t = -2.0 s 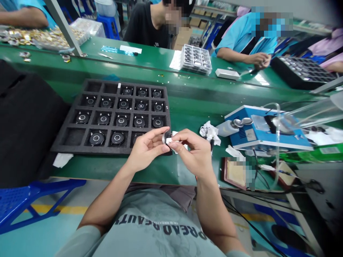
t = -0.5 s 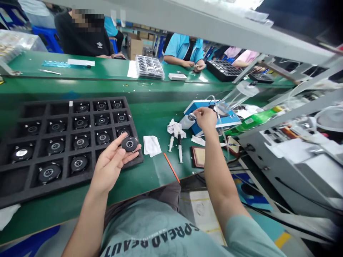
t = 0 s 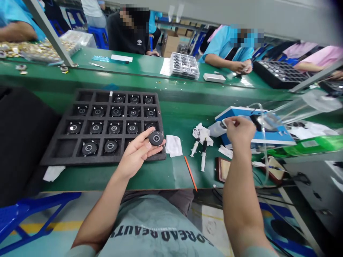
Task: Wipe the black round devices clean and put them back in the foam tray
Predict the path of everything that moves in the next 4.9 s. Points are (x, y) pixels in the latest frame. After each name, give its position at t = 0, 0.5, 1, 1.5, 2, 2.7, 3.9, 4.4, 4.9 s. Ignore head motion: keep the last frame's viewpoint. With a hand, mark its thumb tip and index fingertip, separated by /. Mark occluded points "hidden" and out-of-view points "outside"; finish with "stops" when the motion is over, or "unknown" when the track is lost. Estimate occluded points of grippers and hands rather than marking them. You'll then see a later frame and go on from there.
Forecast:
small white wiping cloth: (225, 123) (153, 141) (168, 133) (155, 135) (168, 138) (171, 129) (160, 139) (160, 136) (159, 134)
right hand: (226, 117)/(223, 123) (155, 138)/(152, 142) (169, 132)/(168, 135) (158, 134)/(155, 137) (166, 137)/(166, 142) (172, 129)/(171, 131) (161, 139)/(160, 140) (161, 135)/(160, 138) (161, 135)/(159, 138)

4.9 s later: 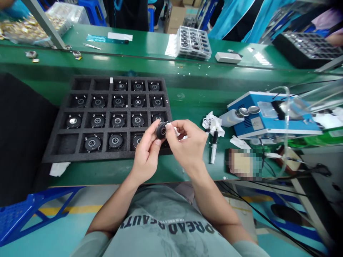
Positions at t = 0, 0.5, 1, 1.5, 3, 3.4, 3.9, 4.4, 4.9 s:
black round device: (162, 130) (163, 131) (166, 135) (166, 133) (165, 133) (164, 133) (164, 133) (165, 135) (168, 136)
small white wiping cloth: (169, 126) (172, 130) (170, 129) (191, 131) (178, 133) (181, 136) (180, 137) (176, 136) (182, 131)
left hand: (162, 139)/(160, 120) (163, 139)/(162, 119) (167, 142)/(168, 121) (163, 140)/(165, 121) (163, 139)/(164, 122) (166, 137)/(162, 124) (164, 137)/(161, 123) (167, 141)/(167, 129) (167, 140)/(166, 130)
right hand: (171, 127)/(169, 131) (173, 128)/(171, 132) (173, 129)/(169, 134) (192, 132)/(192, 136) (180, 133)/(179, 135) (181, 132)/(180, 136) (180, 135)/(177, 138) (177, 129)/(174, 132) (185, 130)/(182, 133)

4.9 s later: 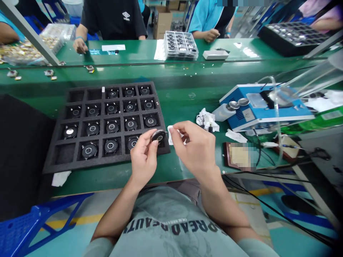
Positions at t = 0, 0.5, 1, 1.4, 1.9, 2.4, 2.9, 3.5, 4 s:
black round device: (158, 137) (154, 135) (151, 134) (147, 133) (145, 134) (145, 135) (147, 135) (151, 138) (154, 132)
small white wiping cloth: (170, 131) (166, 132) (164, 132) (163, 140) (158, 121) (159, 115) (184, 123) (183, 119) (179, 130)
left hand: (157, 141)/(156, 131) (152, 137)/(149, 126) (150, 135)/(147, 126) (145, 134)/(145, 125) (142, 136)/(145, 128) (141, 136)/(144, 129) (155, 144)/(145, 126) (161, 146)/(150, 129) (163, 140)/(151, 122)
right hand: (173, 129)/(171, 133) (171, 132)/(168, 134) (169, 132)/(166, 134) (165, 142)/(163, 144) (160, 119)/(160, 123) (159, 112)/(160, 118) (183, 111)/(181, 120) (181, 111)/(182, 115) (178, 122)/(178, 125)

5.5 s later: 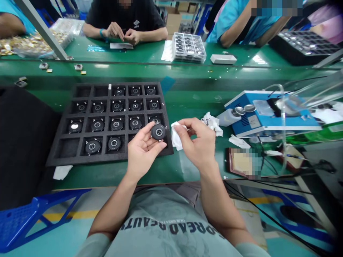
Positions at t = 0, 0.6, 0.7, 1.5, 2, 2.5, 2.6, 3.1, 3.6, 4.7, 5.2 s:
black round device: (158, 132) (157, 129) (156, 132) (158, 129) (155, 129) (155, 130) (154, 129) (152, 132) (151, 128) stops
small white wiping cloth: (176, 130) (157, 133) (155, 129) (162, 134) (157, 133) (166, 126) (172, 127) (150, 129) (173, 133) (256, 104) (237, 109)
left hand: (167, 143)/(155, 122) (156, 135)/(157, 123) (157, 136)/(158, 123) (154, 134)/(155, 122) (155, 136)/(155, 122) (153, 136)/(152, 123) (151, 134)/(151, 122) (150, 135)/(151, 123) (148, 132)/(150, 123) (148, 127)/(148, 119) (147, 131)/(148, 121)
right hand: (177, 126)/(176, 128) (158, 131)/(156, 135) (159, 126)/(156, 130) (164, 134)/(163, 137) (160, 133)/(157, 137) (167, 124)/(166, 126) (172, 124)/(171, 126) (154, 127)/(150, 130) (173, 128)/(171, 131) (257, 101)/(255, 101) (238, 106)/(236, 110)

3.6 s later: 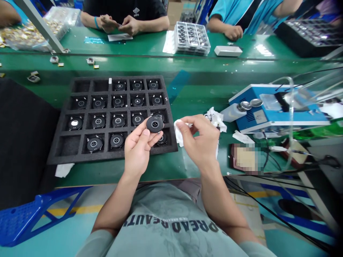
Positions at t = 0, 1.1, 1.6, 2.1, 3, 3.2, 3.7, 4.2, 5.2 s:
black round device: (155, 124) (156, 119) (155, 122) (154, 125) (154, 125) (153, 126) (153, 126) (153, 126) (157, 132)
small white wiping cloth: (178, 128) (264, 97) (243, 104) (221, 110) (159, 127) (157, 131) (156, 131) (159, 121) (153, 127)
left hand: (152, 127)/(153, 119) (152, 122)/(152, 114) (151, 127)/(152, 117) (151, 130)/(153, 120) (152, 130)/(153, 119) (152, 130)/(153, 119) (150, 131)/(151, 118) (150, 132)/(151, 119) (160, 135)/(163, 122)
right hand: (178, 124)/(176, 127) (265, 94)/(263, 95) (244, 101)/(241, 105) unknown

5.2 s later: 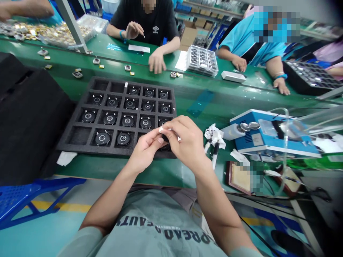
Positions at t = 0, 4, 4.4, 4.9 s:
black round device: (165, 136) (175, 124) (163, 129) (164, 129)
small white wiping cloth: (162, 130) (166, 115) (178, 122) (180, 131)
left hand: (168, 138)/(171, 127) (178, 125)/(181, 118) (161, 131)/(162, 121) (161, 133)/(161, 120)
right hand: (169, 128)/(166, 132) (163, 118)/(162, 120) (180, 119)/(177, 122) (181, 128)/(179, 131)

